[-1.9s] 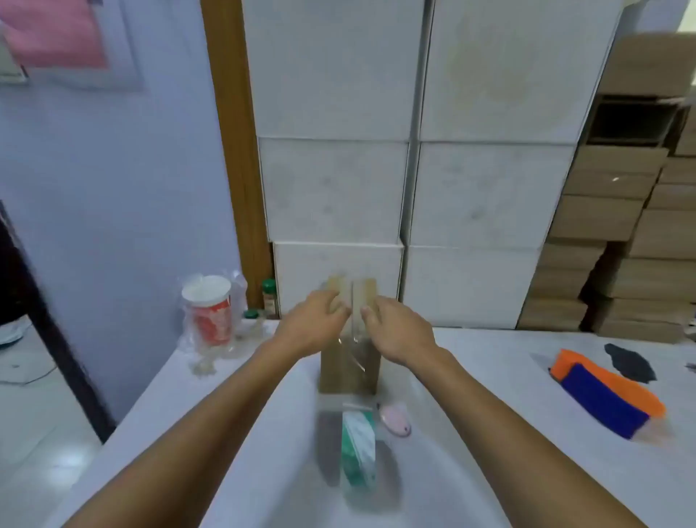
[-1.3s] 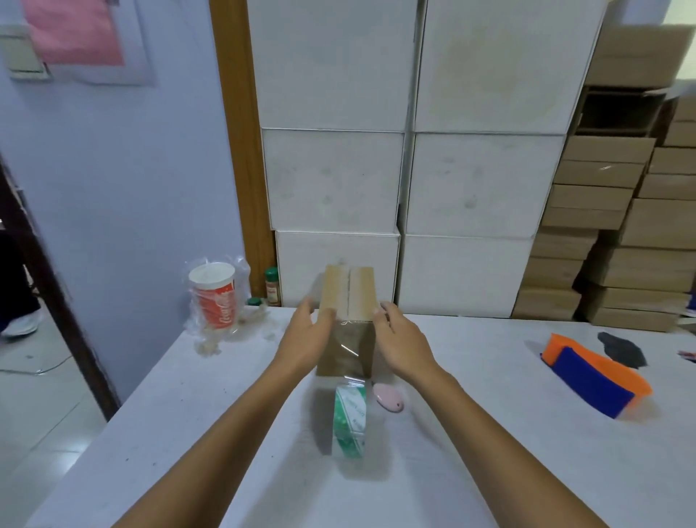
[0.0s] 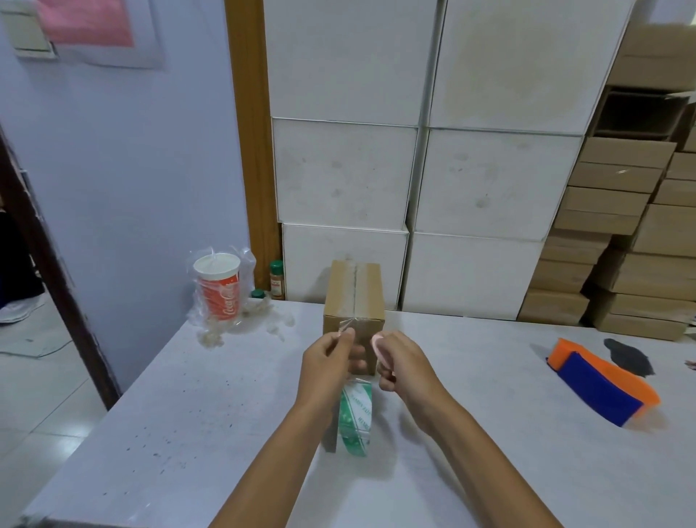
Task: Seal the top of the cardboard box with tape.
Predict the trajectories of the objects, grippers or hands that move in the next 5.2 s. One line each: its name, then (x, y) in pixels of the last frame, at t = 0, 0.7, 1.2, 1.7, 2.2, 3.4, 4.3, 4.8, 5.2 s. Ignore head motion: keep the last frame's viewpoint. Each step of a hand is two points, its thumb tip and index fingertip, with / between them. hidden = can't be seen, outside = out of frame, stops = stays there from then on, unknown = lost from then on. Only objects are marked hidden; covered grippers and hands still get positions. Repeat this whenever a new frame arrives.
clear tape roll with green and white core: (356, 416) (362, 409) (356, 407) (357, 405) (358, 407) (357, 404) (358, 411) (314, 421) (303, 436)
small pink oval cutter: (380, 349) (360, 327) (361, 329) (355, 323) (347, 326) (358, 333) (398, 396) stops
left hand: (348, 330)/(360, 338) (347, 331)/(359, 335) (345, 333)/(353, 334) (343, 330)/(353, 333) (343, 335)/(354, 338) (340, 332)/(349, 334) (354, 360)/(342, 332) (297, 378)/(279, 353) (274, 403)/(263, 358)
right hand: (378, 340)/(372, 350) (357, 323)/(356, 333) (358, 328)/(361, 336) (351, 324)/(353, 325) (346, 326)/(345, 326) (360, 333)/(361, 336) (394, 390)/(390, 388) (376, 384)/(376, 364) (360, 391)/(359, 371)

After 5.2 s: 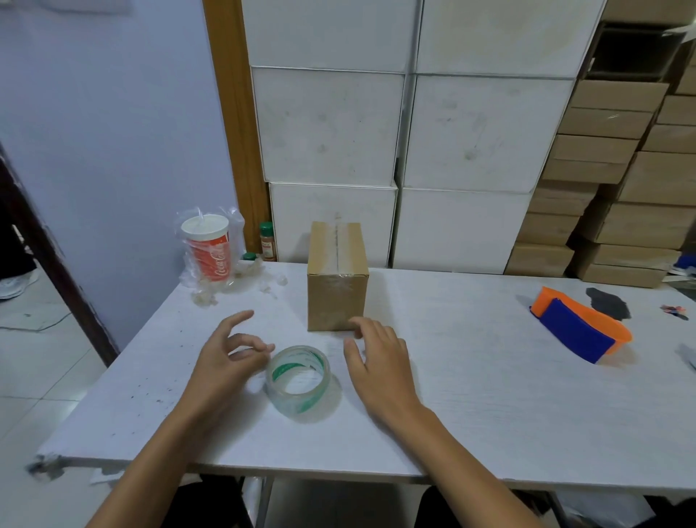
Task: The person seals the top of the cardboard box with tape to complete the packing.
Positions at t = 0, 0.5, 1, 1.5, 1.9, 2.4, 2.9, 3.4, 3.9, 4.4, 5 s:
left hand: (269, 352)/(256, 312) (274, 296)/(282, 279) (334, 279)/(337, 267) (329, 284)/(333, 266) (329, 285)/(334, 265) (328, 290)/(333, 267) (325, 288)/(332, 267) (304, 288)/(310, 271) (251, 331)/(261, 323) (253, 351)/(255, 336) (247, 340)/(255, 335)
right hand: (351, 338)/(350, 321) (380, 296)/(380, 279) (345, 278)/(341, 263) (345, 280)/(342, 264) (351, 283)/(348, 266) (352, 283)/(348, 267) (352, 282)/(348, 267) (328, 290)/(328, 270) (265, 332)/(261, 316) (251, 346)/(251, 339) (259, 352)/(275, 336)

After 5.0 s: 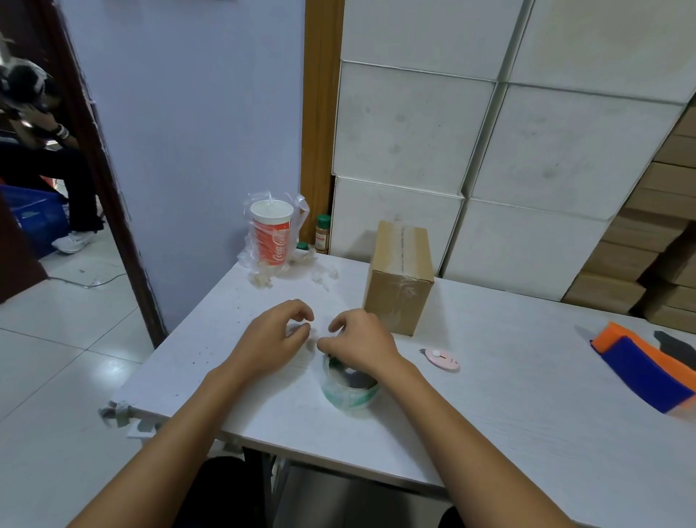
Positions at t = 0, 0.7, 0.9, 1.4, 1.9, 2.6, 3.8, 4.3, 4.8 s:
clear tape roll with green and white core: (350, 381) (372, 362) (383, 361) (396, 360) (399, 358) (397, 359) (396, 363) (389, 358) (396, 338)
left hand: (302, 327)/(311, 323) (367, 330)/(372, 311) (400, 329)/(401, 311) (401, 328)/(410, 330) (403, 327)/(412, 321) (403, 327)/(412, 324) (399, 324)/(407, 315) (386, 322)/(388, 308) (371, 330)/(384, 328)
right hand: (316, 341)/(329, 327) (375, 304)/(373, 294) (392, 304)/(389, 295) (415, 301)/(403, 297) (410, 306)/(420, 309) (414, 325)/(405, 327) (413, 319)/(407, 331) (411, 320)/(416, 336) (392, 344)/(399, 349)

